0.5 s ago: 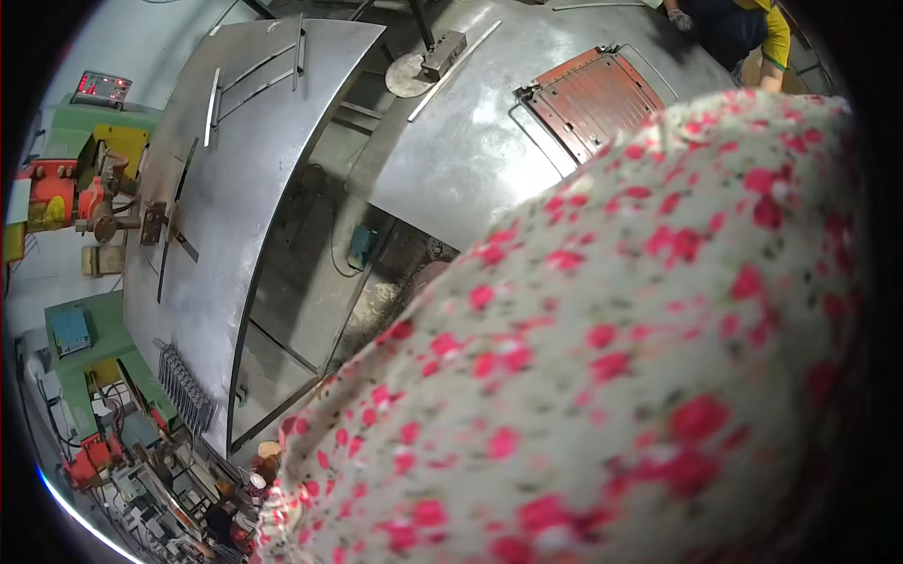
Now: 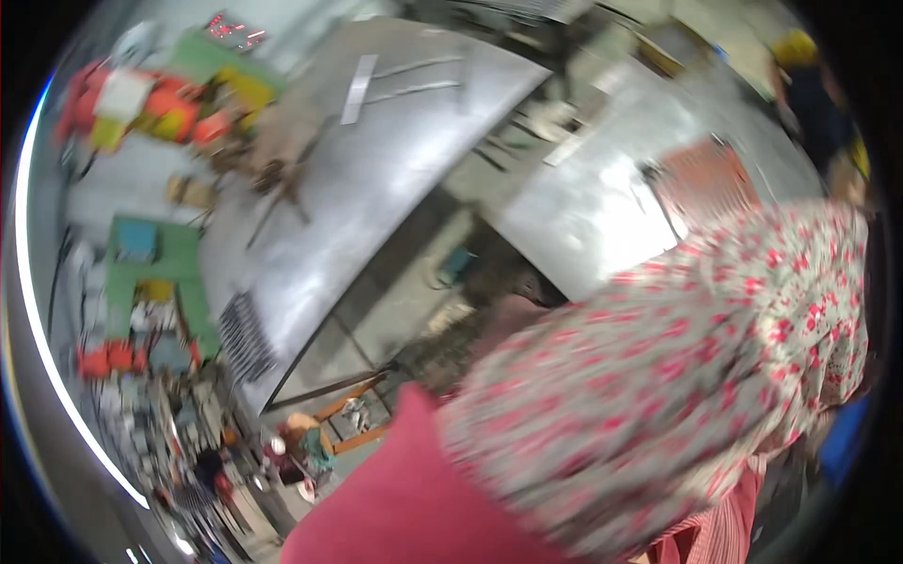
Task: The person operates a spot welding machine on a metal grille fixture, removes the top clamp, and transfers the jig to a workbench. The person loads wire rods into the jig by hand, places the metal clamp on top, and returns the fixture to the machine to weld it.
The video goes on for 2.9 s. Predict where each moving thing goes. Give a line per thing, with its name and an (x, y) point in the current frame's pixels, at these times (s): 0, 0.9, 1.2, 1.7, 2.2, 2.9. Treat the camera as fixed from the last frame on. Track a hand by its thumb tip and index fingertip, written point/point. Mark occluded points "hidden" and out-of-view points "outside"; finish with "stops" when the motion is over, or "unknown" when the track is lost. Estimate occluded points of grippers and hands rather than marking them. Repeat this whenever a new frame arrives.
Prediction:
metal clamp frame: (409, 80) (409, 80) (409, 80) (516, 115) (733, 224) (629, 211)
red jig with wire rods: (705, 186) (705, 186) (705, 186) (705, 186) (674, 186) (614, 222)
left hand: (634, 162)/(664, 136) (694, 113)/(697, 102) (478, 173)/(479, 170) (560, 213)/(559, 220) (623, 186)/(623, 194) (561, 191)/(547, 190)

